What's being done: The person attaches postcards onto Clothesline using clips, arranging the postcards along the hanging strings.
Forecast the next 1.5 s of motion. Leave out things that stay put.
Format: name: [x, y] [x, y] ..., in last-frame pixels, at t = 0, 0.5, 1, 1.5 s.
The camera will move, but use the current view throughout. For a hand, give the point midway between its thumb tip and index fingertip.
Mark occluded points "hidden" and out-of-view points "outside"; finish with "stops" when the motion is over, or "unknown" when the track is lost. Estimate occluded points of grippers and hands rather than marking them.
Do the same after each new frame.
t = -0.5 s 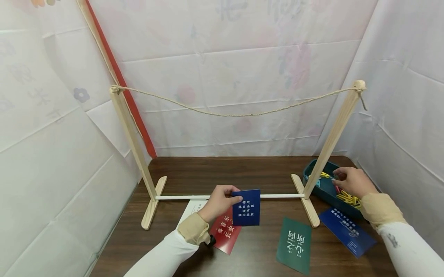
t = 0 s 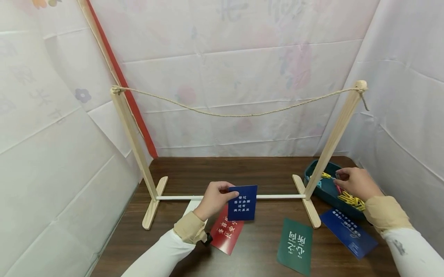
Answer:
blue postcard with four short lines of text: [242, 203] [234, 198] [226, 193] hidden
left hand: [232, 193] [223, 188] [214, 182] unknown

